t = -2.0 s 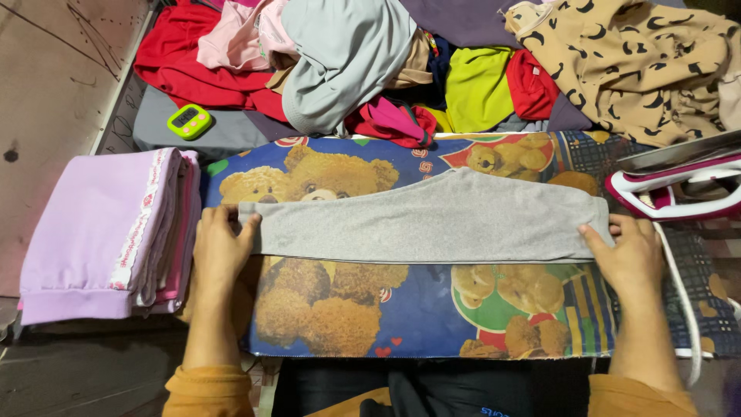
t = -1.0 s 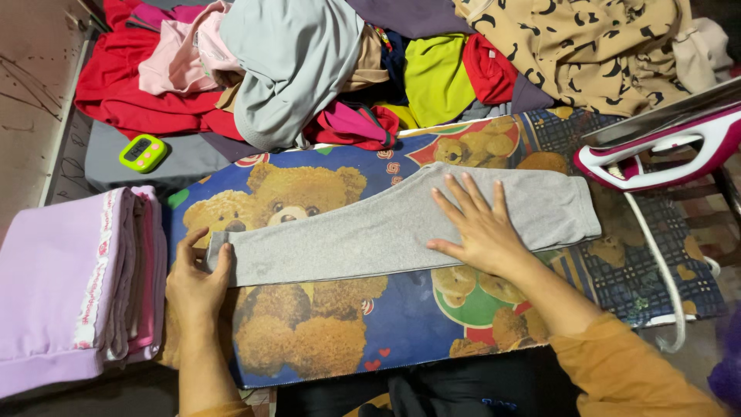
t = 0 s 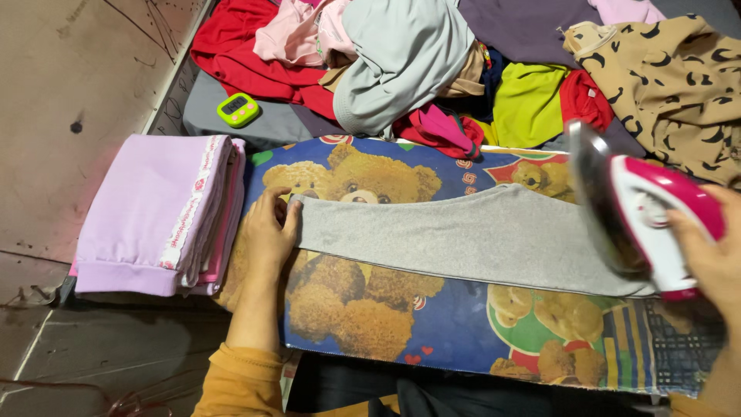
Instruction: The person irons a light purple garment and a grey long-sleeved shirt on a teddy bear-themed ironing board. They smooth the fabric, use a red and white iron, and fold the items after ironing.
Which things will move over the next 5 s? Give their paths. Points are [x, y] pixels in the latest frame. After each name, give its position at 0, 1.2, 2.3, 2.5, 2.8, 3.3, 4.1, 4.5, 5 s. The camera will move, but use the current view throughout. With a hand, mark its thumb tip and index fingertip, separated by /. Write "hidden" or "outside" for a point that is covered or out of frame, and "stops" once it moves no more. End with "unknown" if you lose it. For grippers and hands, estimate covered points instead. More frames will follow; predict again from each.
red and white iron: [643, 214] [411, 242] [579, 218] [600, 276] [636, 264] [656, 254] [576, 220] [576, 296] [521, 243]
left hand: [298, 204]/[287, 193] [307, 211]/[303, 187] [371, 169]/[336, 144] [371, 169]/[337, 144] [372, 170]/[339, 144] [372, 169]/[340, 142] [339, 210]/[307, 156] [339, 211]/[307, 157] [328, 208]/[299, 160]
right hand: [650, 222]/[676, 196] [406, 239]/[400, 210] [577, 192]/[585, 166] [602, 264]/[612, 232] [637, 249]/[660, 224] [665, 226]/[695, 207] [581, 192]/[599, 172] [583, 285]/[600, 255] [523, 229]/[524, 198]

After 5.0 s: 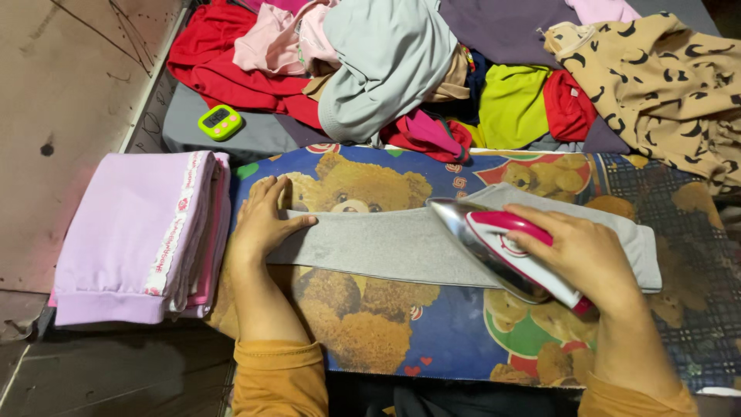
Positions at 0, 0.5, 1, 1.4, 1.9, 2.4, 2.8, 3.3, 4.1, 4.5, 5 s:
red and white iron: [507, 249] [352, 254] [494, 245] [561, 245] [389, 249] [459, 235] [578, 236] [426, 244] [524, 255] [524, 261] [355, 256]
left hand: [315, 223]/[283, 176] [300, 206]/[280, 188] [300, 226]/[280, 209] [288, 221]/[275, 213] [288, 207]/[275, 187] [301, 217]/[282, 195] [300, 219]/[284, 198] [296, 216]/[283, 209] [293, 214]/[278, 207] [291, 212]/[278, 209] [288, 215]/[277, 213]
right hand: [508, 234]/[507, 204] [333, 255]/[333, 224] [504, 247]/[496, 213] [563, 242]/[568, 211] [376, 255]/[380, 223] [453, 240]/[452, 203] [586, 232]/[592, 204] [420, 243]/[419, 212] [525, 255]/[527, 222] [530, 259]/[530, 228] [333, 265]/[341, 236]

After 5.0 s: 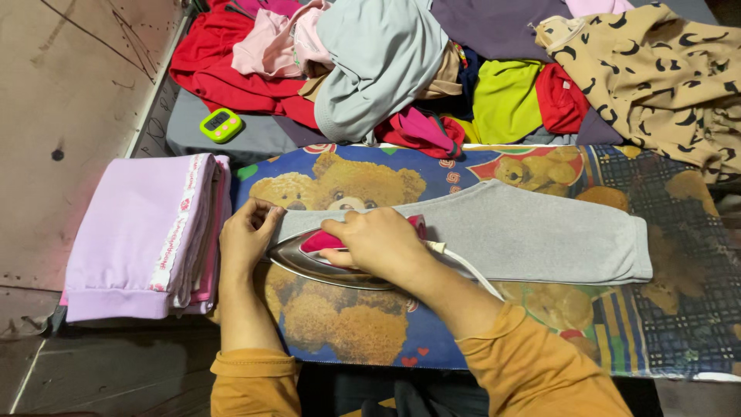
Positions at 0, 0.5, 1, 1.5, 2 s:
grey sweatpants: [463, 232] [463, 232] [463, 232] [479, 233] [475, 222]
red and white iron: [345, 249] [437, 261] outside outside outside
left hand: [283, 211]/[272, 210] [288, 216]/[271, 210] [278, 224]/[258, 213] [266, 237]/[237, 235] [231, 211]/[215, 189]
right hand: [323, 258]/[331, 229] [423, 261]/[432, 228] outside outside [700, 211]/[718, 197]

